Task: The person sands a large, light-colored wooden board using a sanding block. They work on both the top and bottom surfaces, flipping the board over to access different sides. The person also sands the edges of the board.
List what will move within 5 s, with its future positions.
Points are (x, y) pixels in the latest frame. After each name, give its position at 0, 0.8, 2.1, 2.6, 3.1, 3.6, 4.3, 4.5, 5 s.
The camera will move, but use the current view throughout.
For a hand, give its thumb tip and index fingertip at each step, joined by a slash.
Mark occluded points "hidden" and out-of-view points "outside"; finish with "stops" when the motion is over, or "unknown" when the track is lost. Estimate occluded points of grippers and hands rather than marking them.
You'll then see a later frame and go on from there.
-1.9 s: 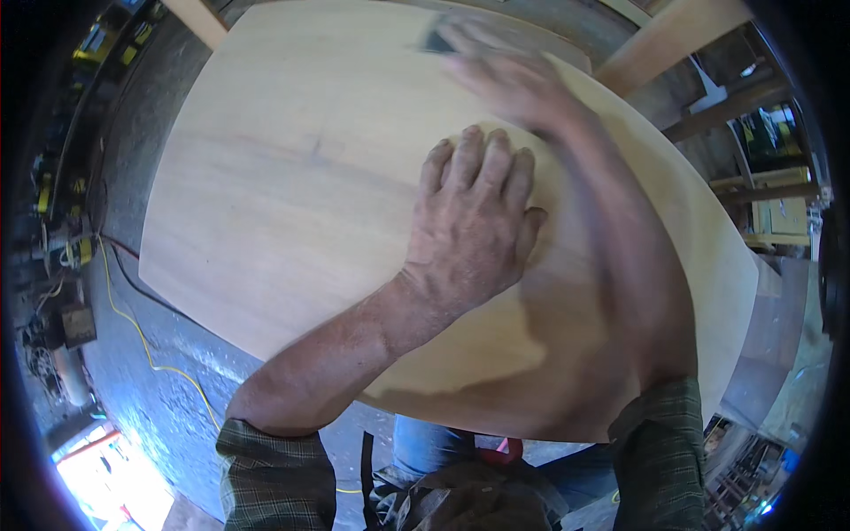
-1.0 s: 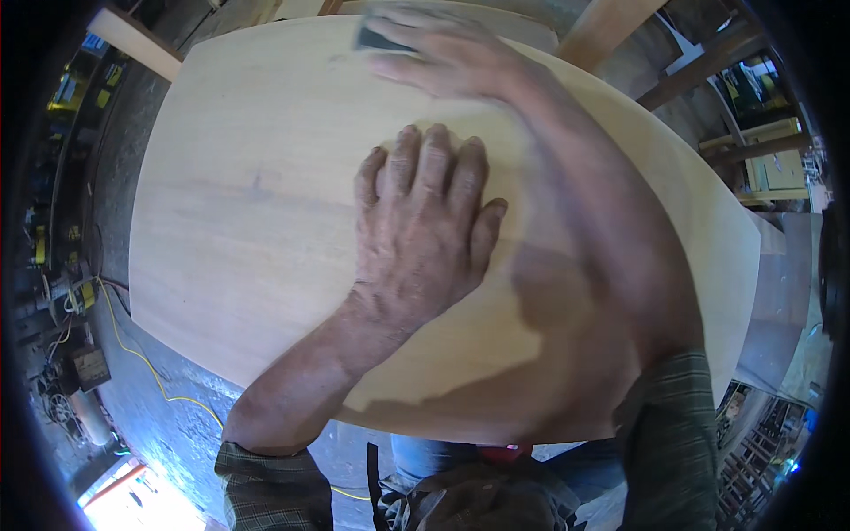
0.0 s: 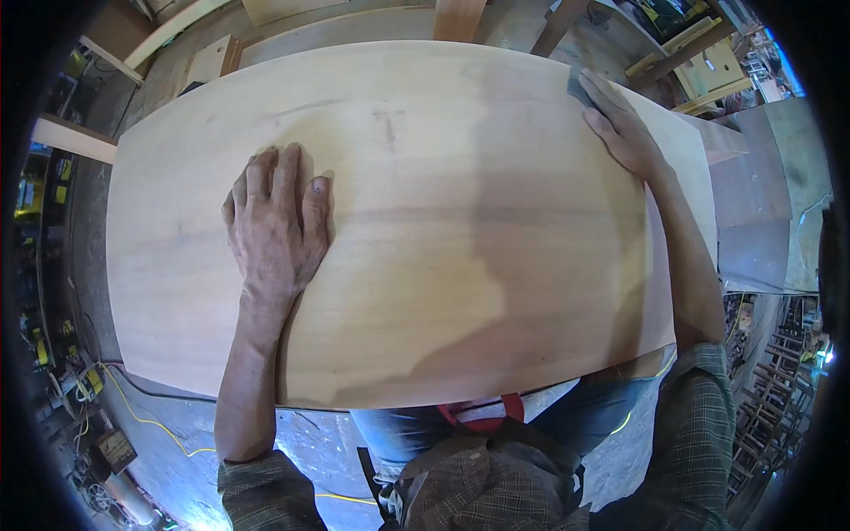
dark green sandpaper pad: (582, 88) (550, 77) (474, 63) (425, 58) (408, 66) (639, 108) (681, 126) (662, 132) (599, 85)
left hand: (315, 178)/(294, 149) (342, 120)/(320, 96) (353, 120)/(323, 90) (349, 123)/(318, 94) (349, 115)/(299, 92) (360, 116)/(325, 85) (354, 124)/(335, 93) (350, 129)/(331, 95) (363, 128)/(342, 97)
right hand: (580, 112)/(577, 74) (531, 88)/(537, 69) (487, 84)/(469, 52) (459, 78)/(435, 54) (429, 84)/(408, 54) (631, 116)/(635, 93) (679, 134)/(692, 111) (661, 137)/(666, 133) (573, 85)/(578, 78)

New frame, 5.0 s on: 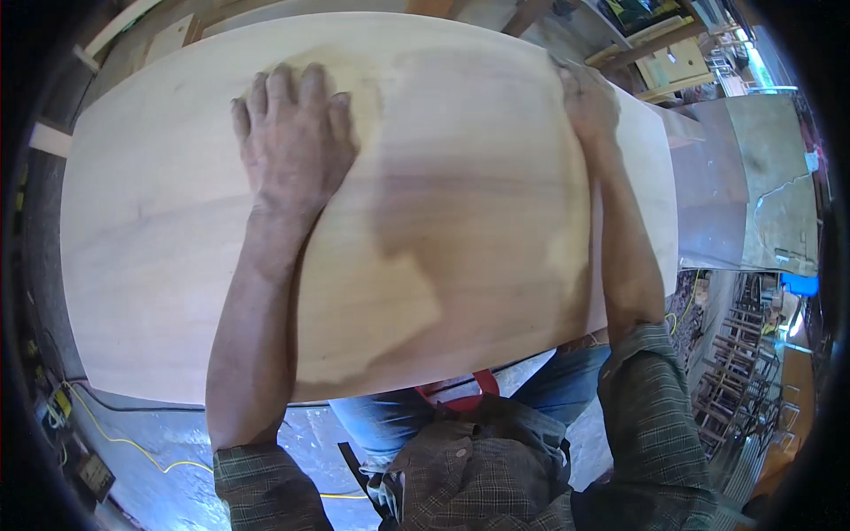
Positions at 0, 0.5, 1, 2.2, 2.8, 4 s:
dark green sandpaper pad: (563, 68) (572, 72) (579, 79) (329, 40) (526, 45) (571, 81)
left hand: (335, 101)/(315, 69) (340, 100)/(317, 70) (331, 100)/(311, 67) (253, 94)/(238, 87) (239, 111)/(230, 93) (223, 113)/(213, 96)
right hand: (538, 67)/(542, 60) (536, 67)/(533, 60) (548, 74)/(553, 64) (342, 60)/(346, 42) (472, 52)/(471, 36) (531, 69)/(536, 64)

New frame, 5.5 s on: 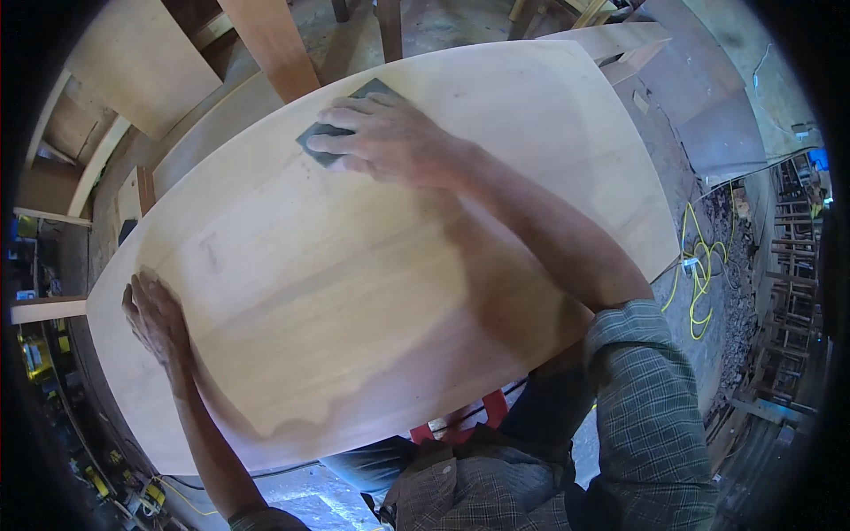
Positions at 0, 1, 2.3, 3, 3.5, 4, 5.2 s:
dark green sandpaper pad: (345, 122) (640, 271) (710, 226) (698, 255) (582, 337) (523, 86) (353, 114)
left hand: (155, 277)/(137, 270) (409, 369)/(382, 332) (181, 415)/(182, 401) (296, 407)/(295, 396) (321, 431)/(338, 435) (329, 242)/(307, 204) (319, 263)/(301, 221)
right hand: (367, 133)/(356, 108) (637, 262)/(638, 262) (749, 231)/(746, 210) (702, 292)/(696, 268) (617, 344)/(619, 317) (536, 116)/(526, 79) (362, 149)/(349, 126)

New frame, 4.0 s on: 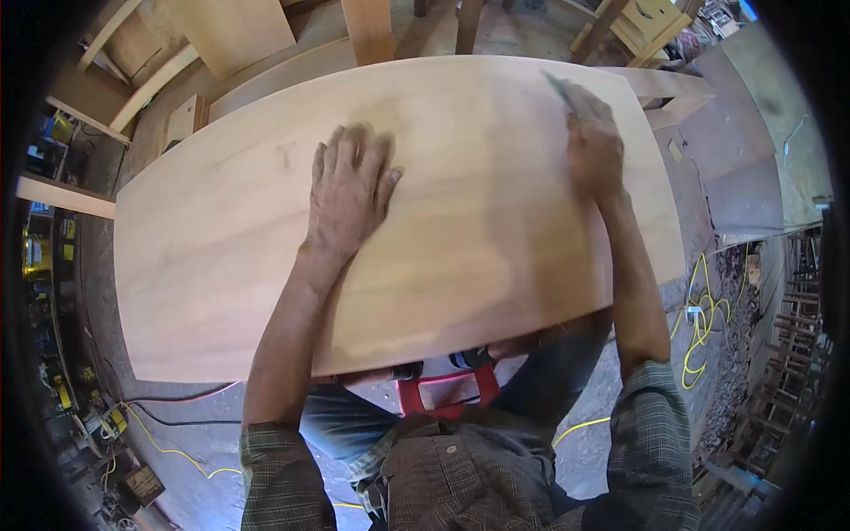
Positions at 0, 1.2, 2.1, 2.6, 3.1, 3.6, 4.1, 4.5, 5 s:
dark green sandpaper pad: (562, 93) (421, 92) (624, 89) (502, 67) (279, 122) (214, 141) (225, 138) (597, 85) (224, 145)
left hand: (390, 174)/(381, 140) (376, 190)/(369, 154) (370, 194)/(360, 159) (377, 190)/(363, 150) (210, 205)/(196, 193) (196, 210)/(186, 202) (193, 214)/(183, 199) (188, 211)/(177, 201) (194, 202)/(184, 203)
right hand: (568, 116)/(565, 88) (422, 121)/(414, 101) (615, 91)/(613, 76) (509, 86)/(500, 61) (279, 146)/(269, 121) (206, 166)/(206, 153) (215, 161)/(214, 151) (585, 82)/(581, 76) (214, 173)/(210, 149)

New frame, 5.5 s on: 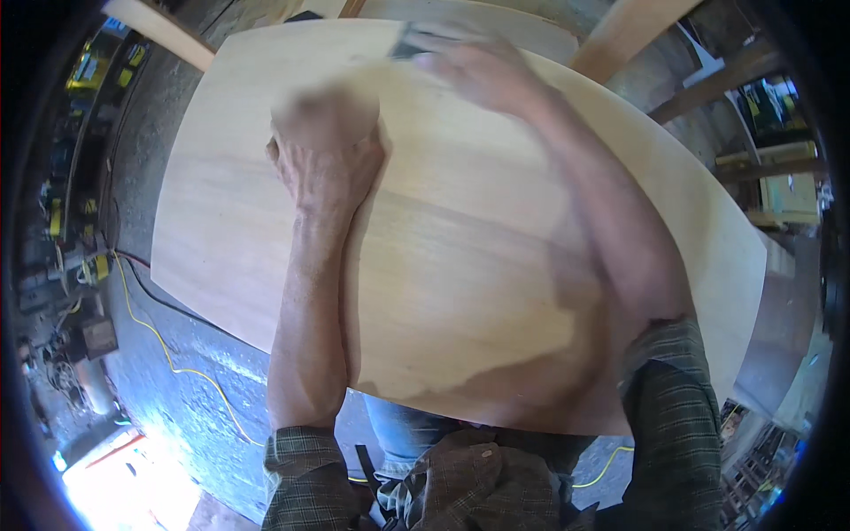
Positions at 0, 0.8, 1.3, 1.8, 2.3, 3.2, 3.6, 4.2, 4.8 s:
dark green sandpaper pad: (418, 42) (475, 51) (422, 38) (523, 77) (746, 249) (703, 189) (761, 253) (708, 175) (753, 243)
left hand: (364, 104)/(337, 95) (371, 103)/(342, 92) (370, 101)/(339, 88) (367, 100)/(338, 85) (353, 95)/(319, 77) (335, 93)/(308, 77) (338, 97)/(307, 88) (320, 99)/(295, 84) (319, 94)/(294, 79)
right hand: (435, 63)/(426, 36) (469, 66)/(456, 33) (443, 59)/(429, 32) (546, 110)/(530, 72) (732, 246)/(732, 231) (687, 200)/(700, 177) (746, 276)/(756, 268) (689, 179)/(694, 161) (745, 243)/(746, 229)

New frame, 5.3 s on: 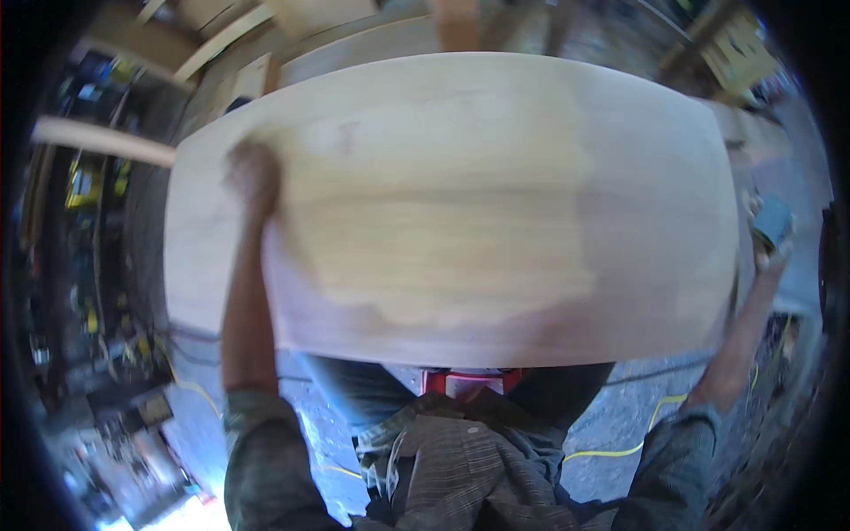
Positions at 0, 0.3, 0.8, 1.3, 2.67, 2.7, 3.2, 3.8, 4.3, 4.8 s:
dark green sandpaper pad: (770, 220) (740, 146) (390, 130) (687, 123) (633, 106) (634, 108) (646, 118) (675, 111) (667, 117) (506, 228)
left hand: (280, 147)/(270, 142) (527, 179)/(528, 149) (329, 201)/(299, 181) (316, 201)/(290, 179) (314, 203)/(291, 180) (312, 205)/(289, 181) (309, 205)/(286, 181) (306, 206)/(283, 183) (308, 204)/(286, 180) (298, 198)/(261, 177)
right hand: (770, 199)/(755, 193) (738, 162)/(731, 156) (404, 155)/(392, 133) (674, 130)/(674, 119) (648, 122)/(656, 114) (653, 124)/(662, 118) (657, 130)/(662, 122) (671, 126)/(673, 121) (669, 133)/(672, 123) (550, 213)/(553, 186)

